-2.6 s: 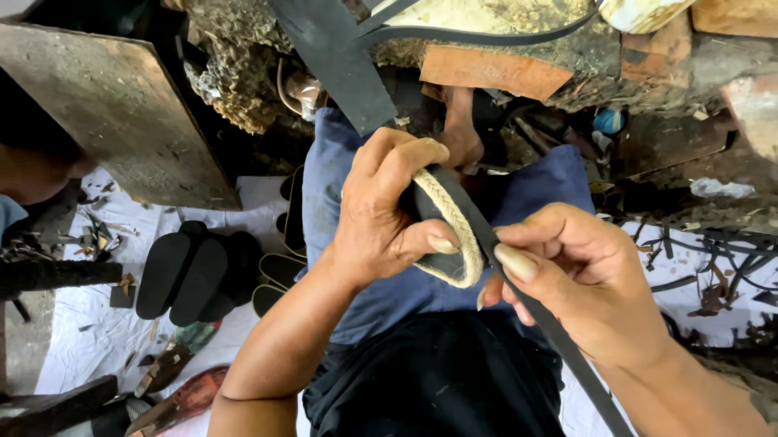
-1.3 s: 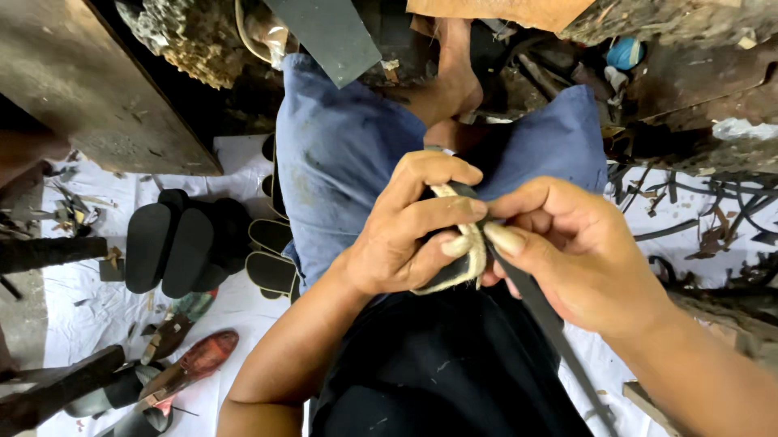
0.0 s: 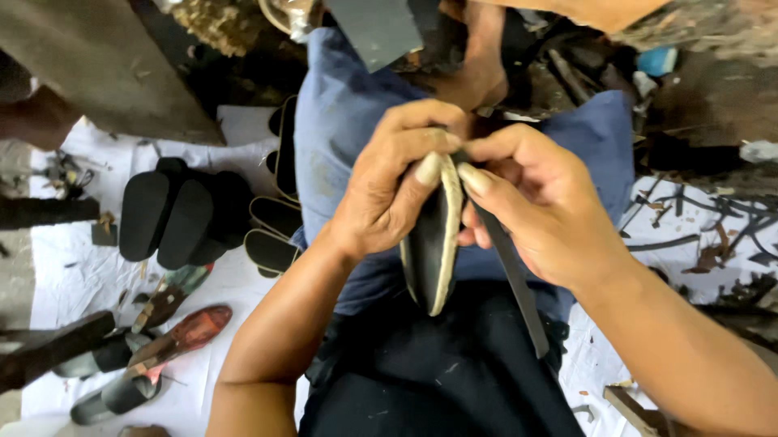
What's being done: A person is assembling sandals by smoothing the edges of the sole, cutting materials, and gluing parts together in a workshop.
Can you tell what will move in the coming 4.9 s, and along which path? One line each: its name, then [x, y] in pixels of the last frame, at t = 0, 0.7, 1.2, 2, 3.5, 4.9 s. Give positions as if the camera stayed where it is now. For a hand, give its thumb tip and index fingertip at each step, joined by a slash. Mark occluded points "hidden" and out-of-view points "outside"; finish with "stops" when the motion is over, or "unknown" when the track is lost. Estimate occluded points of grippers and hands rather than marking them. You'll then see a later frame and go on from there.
black sandal sole with woven rope edge: [432, 237] [406, 215] [396, 204] [378, 198] [367, 203] [374, 199]
narrow black rubber strip: [504, 249] [478, 225] [462, 209] [448, 210] [432, 230] [430, 244]
left hand: [427, 166]/[454, 143] [407, 148]/[426, 129] [395, 137]/[416, 127] [376, 140]/[392, 134] [364, 164]/[385, 144] [373, 179]/[396, 161]
right hand: [470, 177]/[464, 165] [450, 174]/[455, 167] [430, 150]/[434, 144] [431, 180]/[436, 166] [419, 200]/[423, 187] [422, 222]/[426, 208]

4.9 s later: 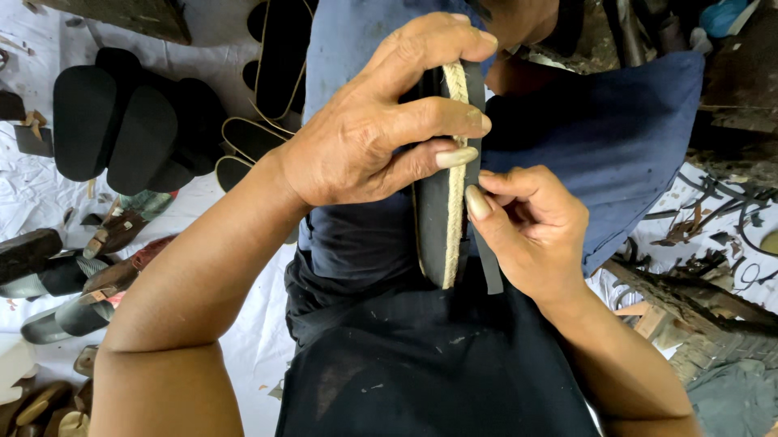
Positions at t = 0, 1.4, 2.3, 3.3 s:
black sandal sole with woven rope edge: [444, 182] [459, 158] [468, 170] [560, 237]
narrow black rubber strip: [479, 231] [472, 233] [479, 235] [585, 262]
left hand: [452, 155]/[481, 129] [500, 168]/[489, 119] [492, 202]/[494, 115] [486, 249]/[481, 179]
right hand: [473, 202]/[482, 184] [473, 222]/[480, 214] [494, 229]/[500, 197] [615, 301]/[620, 241]

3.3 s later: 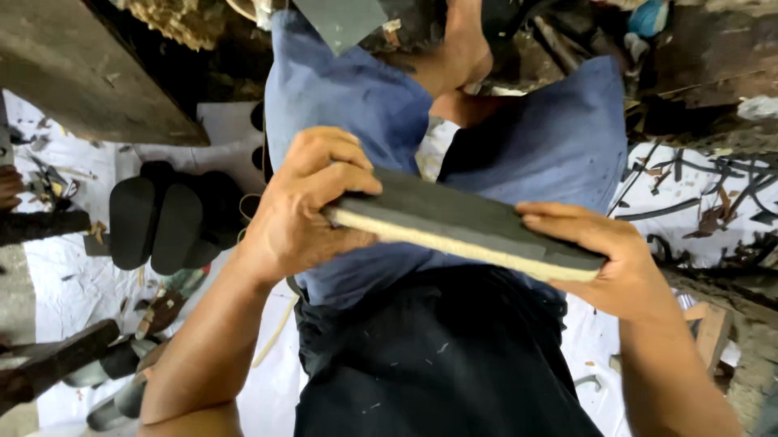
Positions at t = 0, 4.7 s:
black sandal sole with woven rope edge: [462, 225] [602, 181]
left hand: [389, 239]/[378, 190] [549, 314]/[559, 226]
right hand: [538, 274]/[529, 222] [607, 216]/[599, 188]

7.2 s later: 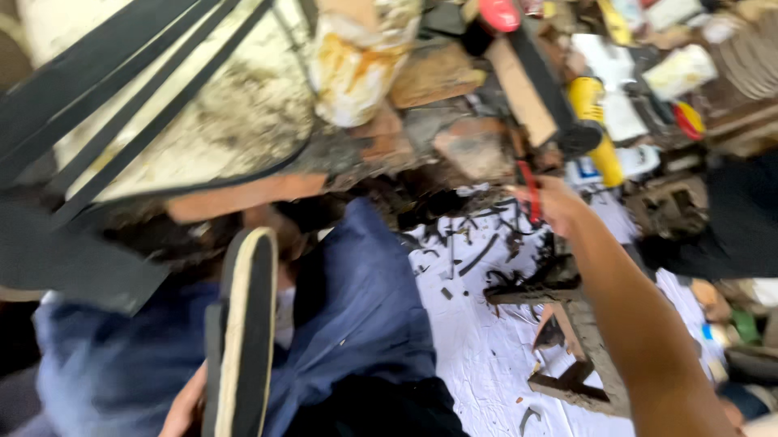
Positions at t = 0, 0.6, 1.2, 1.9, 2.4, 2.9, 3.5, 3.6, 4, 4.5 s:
black sandal sole with woven rope edge: [243, 340] [216, 354] [226, 380] [247, 366] [253, 362] [253, 362] [244, 365] [243, 365] [247, 361] [248, 362]
narrow black rubber strip: [215, 352] [231, 365] [262, 404] [280, 402] [283, 397] [283, 396] [274, 398] stops
red and black scissors: [529, 182] [418, 314] [389, 366] [393, 373] [396, 374] [394, 376] [390, 378] [397, 374] [402, 370] [405, 369]
left hand: [207, 386]/[226, 350] outside/[213, 377] outside/[237, 419] outside/[255, 420] outside/[261, 413] outside/[262, 409] outside/[254, 407] stops
right hand: [507, 191]/[516, 187] [436, 363]/[394, 326] [399, 424]/[390, 396] [403, 427]/[380, 399] [405, 427]/[392, 403] [408, 423]/[386, 396] [392, 425]/[382, 393] [407, 417]/[382, 390] [406, 399]/[381, 375] [412, 394]/[383, 378]

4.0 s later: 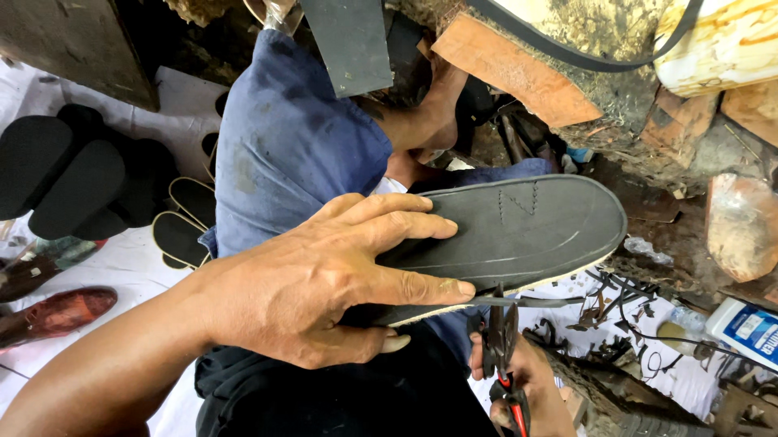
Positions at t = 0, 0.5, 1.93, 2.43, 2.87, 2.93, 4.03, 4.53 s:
black sandal sole with woven rope edge: [480, 246] [482, 248] hidden hidden hidden [281, 202] hidden hidden
red and black scissors: [502, 357] [500, 357] outside outside stops
right hand: [494, 386]/[474, 340] [492, 382]/[473, 344] outside outside outside outside outside outside

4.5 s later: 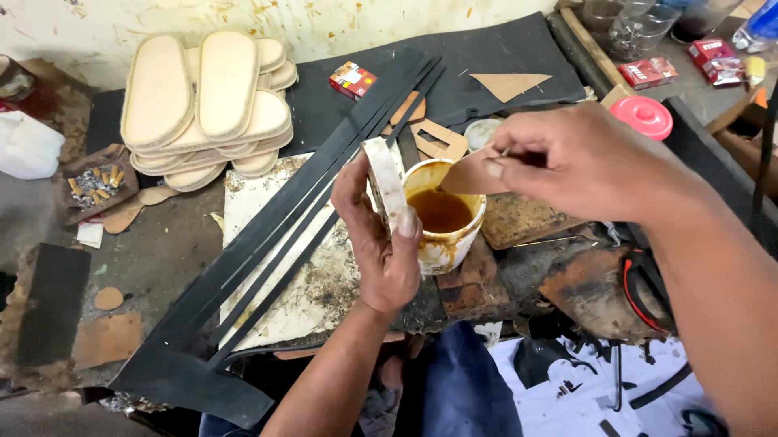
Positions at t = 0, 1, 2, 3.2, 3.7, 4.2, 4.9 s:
tan triangular glue spreader: [480, 174] [550, 205] [573, 407] [436, 426] outside outside outside
stained white glue tub lid: [387, 188] [399, 181] [466, 191] hidden hidden hidden hidden
left hand: [405, 217]/[360, 161] [414, 206]/[380, 151] [492, 247]/[502, 174] outside outside outside outside
right hand: [500, 171]/[500, 180] [587, 199]/[586, 198] [610, 401]/[600, 401] outside outside outside outside

